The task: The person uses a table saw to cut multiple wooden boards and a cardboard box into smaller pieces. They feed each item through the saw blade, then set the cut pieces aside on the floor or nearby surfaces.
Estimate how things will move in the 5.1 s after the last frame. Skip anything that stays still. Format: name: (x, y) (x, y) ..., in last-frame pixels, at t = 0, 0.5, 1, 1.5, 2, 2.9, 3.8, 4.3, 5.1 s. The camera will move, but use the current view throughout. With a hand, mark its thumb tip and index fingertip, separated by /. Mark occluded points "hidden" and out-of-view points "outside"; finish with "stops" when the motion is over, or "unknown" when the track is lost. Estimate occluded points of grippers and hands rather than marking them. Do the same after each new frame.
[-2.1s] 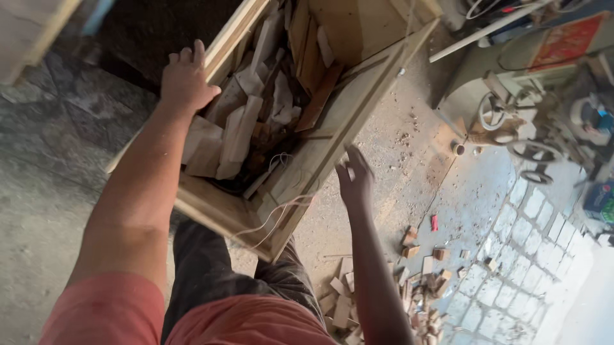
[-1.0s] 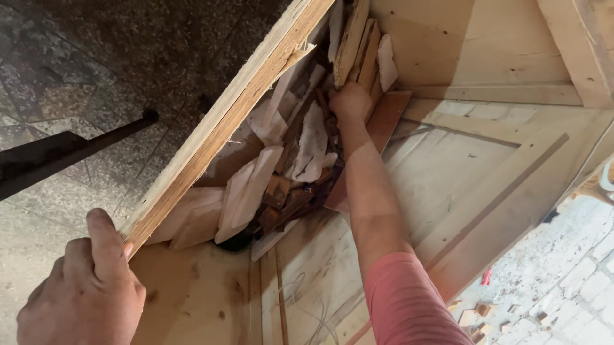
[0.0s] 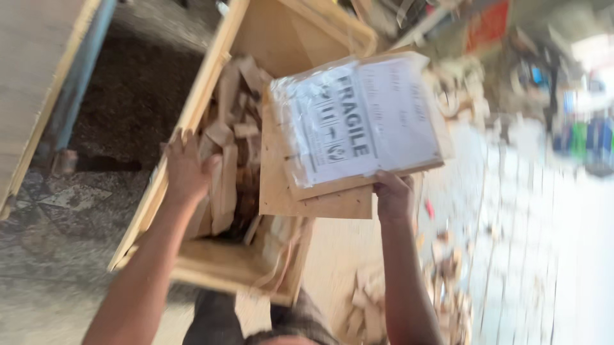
wooden panel with FRAGILE label: (355, 123) outside outside outside outside outside stops
framed plywood panel: (288, 192) (352, 328) outside outside outside outside outside outside outside
left hand: (221, 164)/(198, 138) (318, 335)/(324, 310) outside outside outside outside outside outside outside
right hand: (379, 173)/(378, 163) outside outside outside outside outside outside outside outside

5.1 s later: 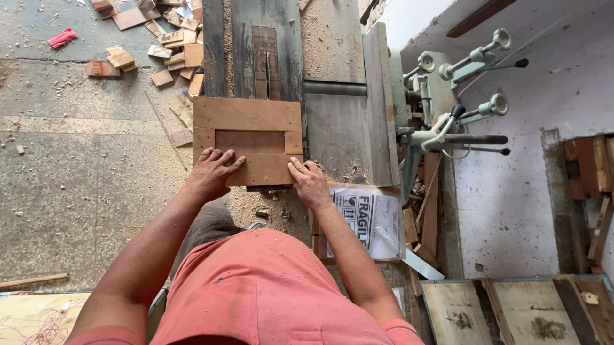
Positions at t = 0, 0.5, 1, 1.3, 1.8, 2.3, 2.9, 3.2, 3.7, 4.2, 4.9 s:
framed plywood panel: (248, 141) (247, 129) (247, 96) (247, 81) (245, 61) (212, 64) (203, 86) (202, 108) (249, 169) (266, 160) (270, 145)
narrow notched wooden strip: hidden hidden hidden hidden hidden (285, 27) (291, 27) (343, 36) (376, 244) (372, 221) (372, 221)
left hand: (226, 190)/(244, 158) (227, 179)/(244, 145) (229, 148)/(243, 113) (226, 129)/(243, 98) (226, 105)/(243, 76) (206, 106)/(221, 81) (195, 121)/(205, 103) (198, 147)/(204, 132) (242, 213)/(251, 196) (240, 211)/(252, 169) (240, 192)/(256, 161)
right hand: (296, 186)/(291, 163) (294, 173)/(291, 150) (293, 144)/(289, 121) (291, 128)/(288, 105) (291, 109)/(288, 86) (302, 72)/(293, 55) (288, 29)/(304, 18) (343, 49)/(358, 23) (372, 239)/(397, 220) (304, 212)/(311, 184) (294, 193)/(291, 161)

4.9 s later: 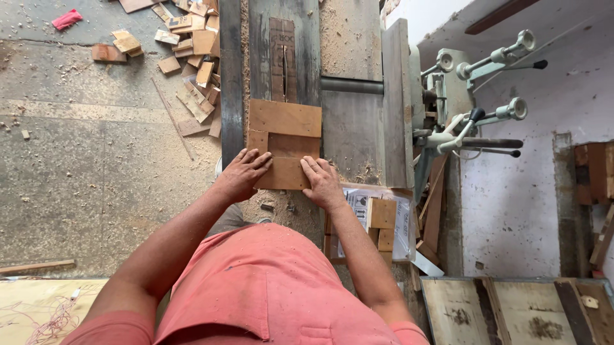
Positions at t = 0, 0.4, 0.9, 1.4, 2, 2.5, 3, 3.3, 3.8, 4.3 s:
framed plywood panel: (284, 145) (284, 135) (284, 116) (283, 91) (282, 62) (255, 9) (253, 2) (233, 2) (210, 102) (278, 167)
wooden strip with recessed middle: hidden hidden hidden hidden hidden (300, 9) outside outside (395, 115) (400, 235)
left hand: (253, 190)/(270, 160) (258, 180)/(269, 152) (258, 163)/(268, 133) (259, 136)/(269, 107) (258, 107)/(269, 79) (232, 38)/(251, 25) (262, 55)/(231, 9) (239, 58)/(208, 11) (190, 154)/(178, 109) (230, 193)/(249, 158)
right hand: (305, 193)/(304, 161) (309, 181)/(309, 149) (310, 160)/(308, 129) (310, 136)/(308, 105) (311, 108)/(307, 78) (315, 71)/(309, 40) (317, 50)/(303, 14) (323, 48)/(315, 8) (373, 181)/(391, 140) (362, 255)/(389, 233)

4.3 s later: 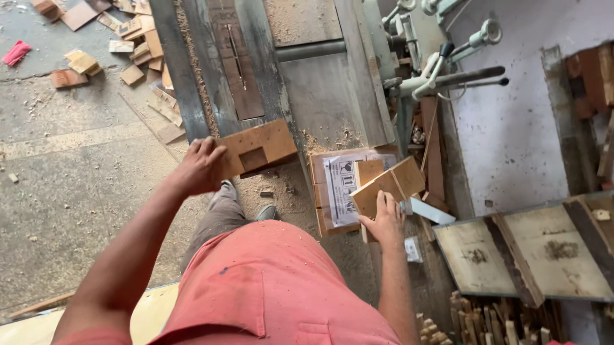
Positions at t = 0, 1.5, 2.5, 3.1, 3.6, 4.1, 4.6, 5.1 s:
framed plywood panel: (255, 149) (223, 88) (171, 95) (235, 147) (243, 119) (236, 104) (232, 89) (216, 66)
left hand: (214, 187)/(223, 148) (194, 121)/(190, 71) (152, 123)/(137, 78) (216, 172)/(206, 134) (225, 147)/(219, 102) (218, 134)/(209, 88) (213, 119)/(204, 73) (205, 95)/(195, 48)
right hand: (358, 217)/(381, 189) (266, 100)/(260, 78) (253, 21)/outside (278, 74)/(275, 64) (273, 134)/(268, 114) (266, 116)/(261, 98) (264, 104)/(257, 83) (257, 75)/(250, 55)

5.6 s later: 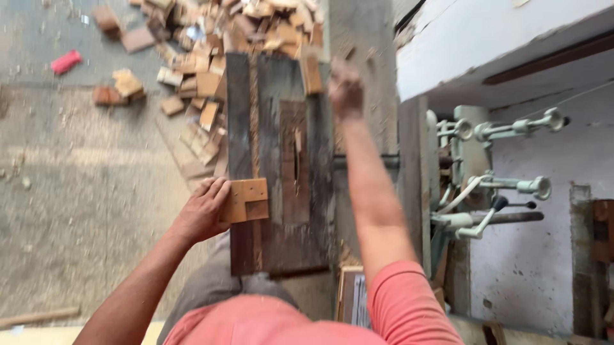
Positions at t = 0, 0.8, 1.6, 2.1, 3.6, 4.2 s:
framed plywood panel: (243, 200) (289, 231) (290, 197) (289, 177) hidden hidden
wooden strip with recessed middle: (416, 319) (416, 319) (416, 319) (416, 319) (416, 319) (406, 312)
left hand: (229, 223)/(229, 179) (266, 257)/(270, 209) (267, 221)/(270, 175) (267, 203)/(269, 157) (205, 209)/(190, 186) (189, 272)/(188, 245)
right hand: (336, 76)/(331, 61) (308, 247)/(313, 222) (309, 215)/(314, 192) (309, 196)/(313, 174) (431, 283)/(444, 274) (366, 326)/(402, 314)

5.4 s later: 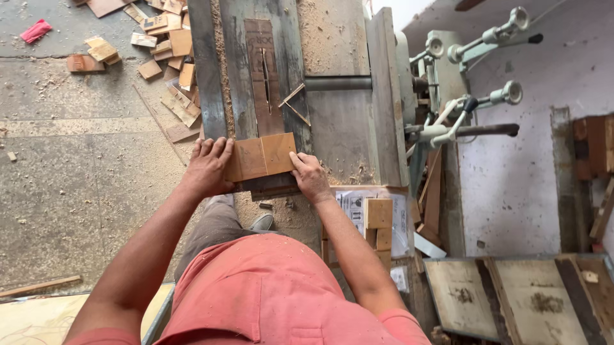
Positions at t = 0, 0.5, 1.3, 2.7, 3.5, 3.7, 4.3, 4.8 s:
wooden strip with recessed middle: (259, 157) (253, 122) (248, 81) (267, 135) (238, 71) (222, 106) (249, 148) (270, 150)
small wooden offcut block: hidden hidden hidden (276, 2) (276, 2) outside hidden hidden
small stepped wooden block: hidden hidden hidden hidden (276, 50) (269, 7) stops
left hand: (232, 190)/(229, 139) (220, 157)/(222, 105) (216, 122)/(219, 69) (245, 165)/(241, 116) (233, 108)/(225, 56) (221, 143)/(211, 93) (233, 194)/(221, 141) (258, 176)/(255, 136)
right hand: (293, 171)/(291, 151) (289, 142)/(286, 122) (284, 106)/(282, 85) (294, 156)/(294, 137) (287, 81)/(286, 62) (284, 42)/(282, 21) (272, 176)/(274, 151) (284, 172)/(282, 151)

